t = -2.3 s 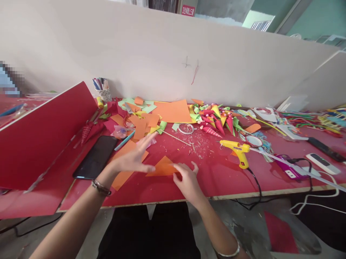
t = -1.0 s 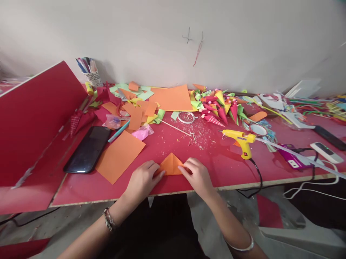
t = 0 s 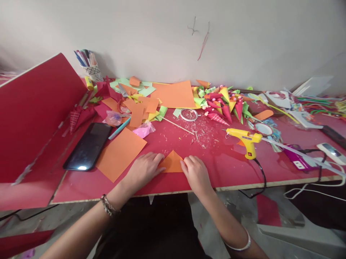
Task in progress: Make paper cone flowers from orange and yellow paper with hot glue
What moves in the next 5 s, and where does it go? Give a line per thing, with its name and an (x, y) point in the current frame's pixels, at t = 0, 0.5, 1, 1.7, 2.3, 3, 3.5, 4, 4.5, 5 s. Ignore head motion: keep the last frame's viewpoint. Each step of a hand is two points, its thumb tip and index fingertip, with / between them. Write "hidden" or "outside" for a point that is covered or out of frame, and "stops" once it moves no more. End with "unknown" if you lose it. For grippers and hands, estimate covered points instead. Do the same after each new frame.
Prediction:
folded orange paper triangle: (173, 163) (173, 165) (173, 163) (176, 165) (173, 170) (167, 167) (169, 163) (168, 120) (165, 119) (162, 129)
left hand: (164, 167)/(162, 160) (163, 174)/(177, 160) (160, 174)/(176, 159) (159, 175)/(176, 158) (146, 200)/(163, 189) (148, 201)/(158, 191) (153, 170)/(165, 154) (159, 131)/(161, 123) (155, 126)/(151, 117) (160, 131)/(157, 114)
right hand: (183, 160)/(185, 168) (182, 161)/(184, 165) (171, 180)/(161, 173) (199, 182)/(194, 170) (200, 183)/(194, 170) (172, 172)/(173, 155) (178, 163)/(175, 161) (184, 116)/(184, 117) (175, 124)/(176, 126) (169, 133)/(171, 132)

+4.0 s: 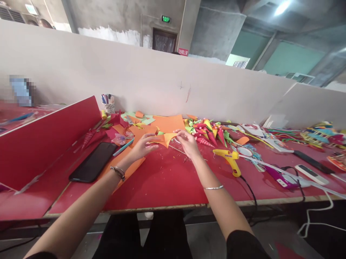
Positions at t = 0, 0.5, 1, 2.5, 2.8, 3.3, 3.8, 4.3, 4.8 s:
folded orange paper triangle: (165, 139) (163, 139) (160, 147) (161, 144) (163, 142) (162, 142) (160, 143) stops
left hand: (158, 146)/(160, 141) (155, 143)/(152, 137) (159, 147)/(157, 135) unknown
right hand: (177, 136)/(177, 137) (171, 143)/(171, 145) (165, 150)/(167, 150) (166, 147)/(166, 147) (166, 147)/(166, 145) (165, 149)/(164, 146) (164, 149)/(163, 151) stops

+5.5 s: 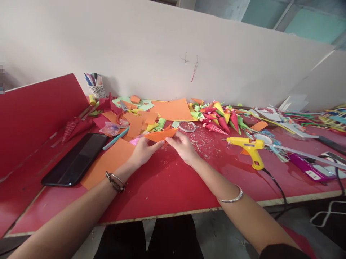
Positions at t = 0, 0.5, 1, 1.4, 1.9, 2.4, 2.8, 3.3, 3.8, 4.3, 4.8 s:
folded orange paper triangle: (161, 135) (162, 135) (160, 136) (159, 136) (159, 138) (161, 136) (157, 145) (156, 150) stops
left hand: (166, 141)/(164, 144) (162, 138)/(159, 139) (164, 140)/(162, 146) (162, 139)/(157, 148) (157, 135)/(157, 145) (162, 139)/(155, 147) (164, 141)/(156, 148) (159, 136)/(154, 147) (162, 139)/(157, 148) (155, 132)/(155, 144) (154, 132)/(155, 143)
right hand: (167, 139)/(164, 136) (166, 138)/(166, 137) (164, 141)/(165, 138) (164, 141)/(166, 146) (167, 140)/(169, 149) (165, 141)/(168, 150) (163, 146)/(167, 154) (162, 148)/(168, 156) (164, 146)/(172, 156) (163, 151)/(159, 146) (163, 150)/(160, 148)

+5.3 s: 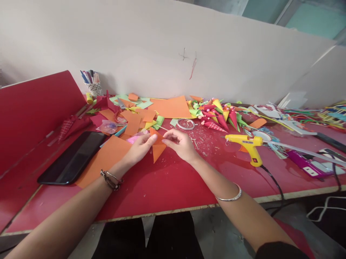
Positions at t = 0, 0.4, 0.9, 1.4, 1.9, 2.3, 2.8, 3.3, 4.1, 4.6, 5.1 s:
folded orange paper triangle: (158, 145) (158, 143) (158, 138) (158, 136) (161, 136) (162, 133) (161, 136) (160, 137) (156, 138) (158, 137) (159, 135)
left hand: (156, 134)/(156, 144) (162, 139)/(160, 144) (163, 142)/(164, 136) (161, 139)/(166, 137) (161, 139)/(159, 143) (160, 137)/(154, 128) (158, 135)/(154, 135) (159, 138)/(155, 143) (156, 133)/(153, 146) (158, 140)/(161, 151) (156, 135)/(163, 147)
right hand: (163, 141)/(164, 140) (164, 139)/(161, 134) (165, 139)/(160, 132) (165, 139)/(159, 131) (163, 141)/(161, 138) (162, 139)/(160, 136) (159, 144)/(158, 148) (162, 144)/(167, 152) (165, 144)/(157, 137) (166, 138)/(166, 143) (167, 137)/(165, 145)

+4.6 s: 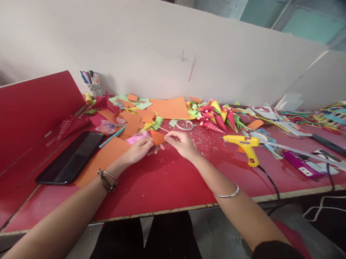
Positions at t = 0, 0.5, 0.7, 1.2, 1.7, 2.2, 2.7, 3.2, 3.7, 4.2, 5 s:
folded orange paper triangle: (157, 137) (158, 135) (159, 141) (158, 145) (154, 140) (158, 137) (156, 137) (156, 138) (157, 138) (158, 144) (160, 140)
left hand: (157, 140)/(160, 151) (155, 136)/(162, 147) (155, 136)/(153, 151) (162, 141)/(151, 148) unknown
right hand: (165, 138)/(165, 144) (166, 137)/(164, 145) (165, 138)/(163, 140) (163, 141)/(164, 140) (164, 143)/(161, 140) (166, 136)/(167, 139) (165, 137)/(166, 138) (164, 138)/(165, 143) (163, 139)/(162, 144) (161, 140)/(164, 147) (160, 138)/(160, 150)

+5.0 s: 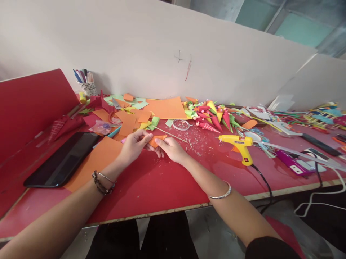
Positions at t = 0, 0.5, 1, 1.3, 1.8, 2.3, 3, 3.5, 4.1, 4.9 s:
folded orange paper triangle: (156, 141) (157, 143) (156, 143) (156, 140) (154, 143) (150, 149) (161, 141) (159, 136) (165, 130) (168, 134)
flat orange paper sheet: (94, 163) (94, 163) (94, 163) (94, 163) (94, 163) (94, 163) (94, 163) (94, 163) (101, 173) (132, 180)
left hand: (154, 135)/(150, 139) (155, 138)/(151, 143) (155, 140)/(151, 150) (154, 139)/(153, 144) (155, 141)/(150, 148) (153, 136)/(148, 146) (158, 139)/(152, 151) (155, 136)/(150, 150) (127, 147)/(125, 131) (120, 209)/(148, 183)
right hand: (156, 139)/(155, 150) (162, 133)/(162, 148) (157, 139)/(160, 153) (156, 141)/(158, 151) (156, 145)/(161, 155) (154, 147)/(159, 155) (162, 133)/(164, 144) (159, 137)/(165, 148) (167, 129)/(161, 137) (163, 192)/(153, 174)

